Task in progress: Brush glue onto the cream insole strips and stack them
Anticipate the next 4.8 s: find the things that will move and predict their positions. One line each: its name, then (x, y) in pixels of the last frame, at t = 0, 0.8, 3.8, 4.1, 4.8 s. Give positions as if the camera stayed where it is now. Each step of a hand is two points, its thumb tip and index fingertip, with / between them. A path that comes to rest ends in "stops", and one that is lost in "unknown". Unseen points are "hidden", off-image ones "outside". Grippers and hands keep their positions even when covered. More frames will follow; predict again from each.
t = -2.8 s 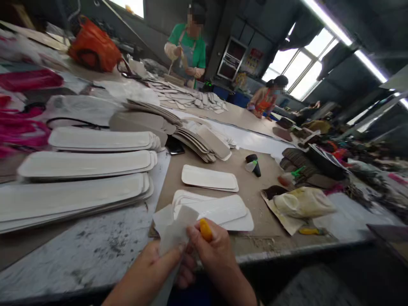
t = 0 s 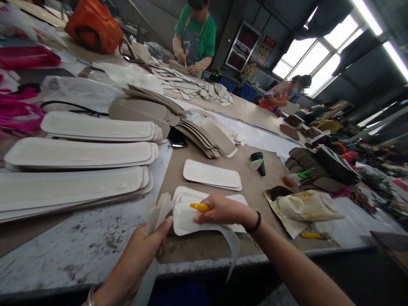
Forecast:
yellow-handled glue brush: (204, 208) (192, 210) (267, 187) (267, 203) (251, 220)
bunch of thin translucent strips: (155, 231) (162, 223) hidden hidden (164, 223)
thin translucent strip: (224, 234) (218, 234) (220, 174) (217, 176) (217, 176)
cream rounded insole panel: (209, 218) (209, 218) (221, 174) (217, 176) (217, 176)
left hand: (176, 216)/(163, 242) (182, 215)/(169, 232) unknown
right hand: (195, 221)/(209, 221) (189, 218)/(194, 217) (253, 172)/(258, 184) (256, 198)/(260, 210) (263, 209)/(243, 212)

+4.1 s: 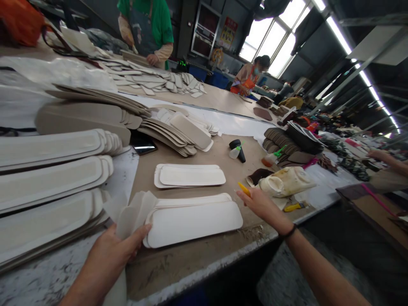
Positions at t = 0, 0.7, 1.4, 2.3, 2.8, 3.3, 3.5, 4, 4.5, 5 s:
yellow-handled glue brush: (247, 192) (226, 226) (235, 216) (224, 231) (220, 222) (213, 239) (190, 260) (192, 257) (197, 275) (247, 250)
bunch of thin translucent strips: hidden (127, 257) (131, 251) (129, 255) (128, 260) (107, 265) (109, 273) (118, 282) (142, 299) outside
thin translucent strip: hidden hidden hidden hidden hidden hidden hidden hidden (160, 277) (222, 272)
right hand: (237, 190)/(242, 201) (235, 213)/(218, 217) (229, 210)/(230, 213) (217, 227)/(214, 227) (212, 217)/(214, 221) (198, 235)/(193, 247) (185, 256)/(187, 264) (172, 261)/(176, 272) (175, 261)/(184, 259) (236, 231)/(237, 233)

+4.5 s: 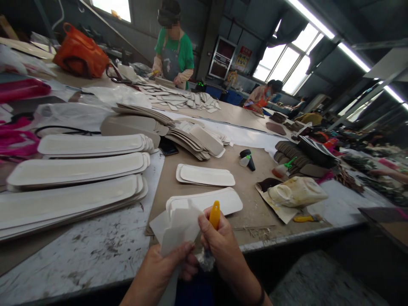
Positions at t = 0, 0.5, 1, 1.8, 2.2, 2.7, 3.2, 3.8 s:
yellow-handled glue brush: (212, 231) (250, 224) (233, 214) (212, 241) (213, 202) (197, 199) (197, 203) (196, 205)
bunch of thin translucent strips: (173, 242) (174, 259) (158, 227) (149, 243) (155, 217) (157, 217) (152, 220) (163, 211)
thin translucent strip: (186, 229) (229, 238) (218, 235) (203, 259) (204, 216) (209, 221) (208, 225) (210, 227)
left hand: (198, 240)/(195, 250) (193, 260)/(188, 277) (182, 217)/(178, 222) (175, 231)/(170, 237) (173, 212)/(162, 231) (173, 212)/(167, 215) (172, 210)/(169, 215) (183, 208)/(173, 221)
right hand: (198, 216)/(202, 224) (241, 206)/(243, 215) (216, 217)/(220, 225) (197, 244)/(204, 256) (201, 209)/(210, 214) (191, 204)/(196, 208) (190, 206)/(195, 208) (190, 208)/(195, 209)

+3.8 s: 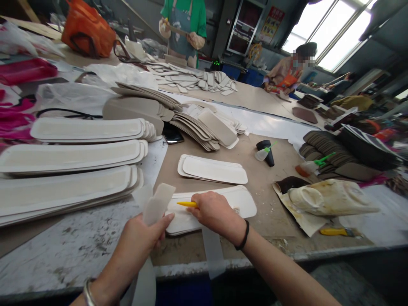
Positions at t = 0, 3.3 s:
yellow-handled glue brush: (196, 206) (274, 232)
bunch of thin translucent strips: (153, 214) (140, 213)
thin translucent strip: (210, 235) (204, 221)
cream rounded insole panel: (210, 212) (203, 223)
left hand: (177, 213)/(165, 227) (159, 215)/(147, 234)
right hand: (189, 210)/(195, 209) (251, 215)/(255, 227)

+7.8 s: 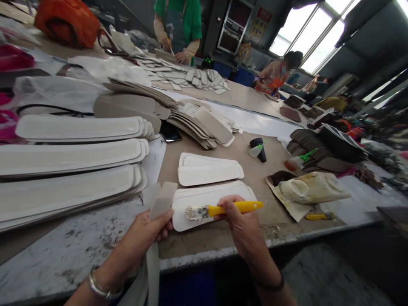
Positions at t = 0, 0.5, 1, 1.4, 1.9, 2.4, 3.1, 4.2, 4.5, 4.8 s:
yellow-handled glue brush: (223, 209) (212, 209) (254, 203) (272, 199) (265, 215) (218, 227) (253, 213) (208, 229) (211, 241) (217, 240)
bunch of thin translucent strips: (158, 211) (155, 212) (159, 213) (159, 212) (159, 213) (158, 212) (158, 216) (170, 245) (167, 247) (174, 245)
left hand: (178, 209)/(171, 227) (175, 209)/(170, 225) (176, 212)/(167, 229) (175, 213)/(167, 232) (178, 213)/(168, 230) (178, 212)/(170, 231) (178, 213)/(173, 220) (194, 241)/(195, 254) (194, 240)/(190, 241) (197, 243)/(192, 244)
right hand: (224, 198)/(222, 205) (208, 202)/(211, 205) (246, 197)/(247, 200) (264, 194)/(263, 197) (254, 209)/(252, 210) (215, 224)/(214, 224) (247, 208)/(245, 209) (193, 225)/(195, 237) (190, 232)/(195, 240) (202, 224)/(202, 232)

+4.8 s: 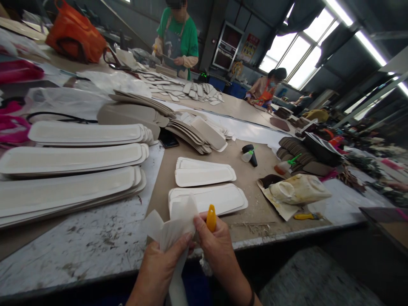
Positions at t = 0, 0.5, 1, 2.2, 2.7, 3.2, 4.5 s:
yellow-handled glue brush: (210, 229) (247, 225) (197, 198) (194, 200) (191, 204) (184, 209) (237, 199)
bunch of thin translucent strips: (171, 236) (141, 229) (154, 213) (155, 208) (159, 207) (153, 214) (150, 216)
thin translucent strip: (185, 219) (238, 226) (217, 214) (207, 205) (207, 203) (204, 205) (199, 213)
cream rounded insole panel: (208, 201) (208, 201) (208, 201) (208, 201) (208, 201) (208, 201) (202, 213)
left hand: (192, 233)/(188, 237) (170, 220)/(164, 228) (174, 207)/(171, 219) (178, 203)/(172, 215) (181, 205)/(173, 216) (173, 211)/(166, 225) (169, 220)/(158, 233)
right hand: (197, 215)/(197, 224) (233, 204)/(236, 205) (187, 211)/(191, 217) (189, 202)/(195, 205) (189, 206)/(192, 205) (182, 211)/(184, 210) (230, 202)/(232, 203)

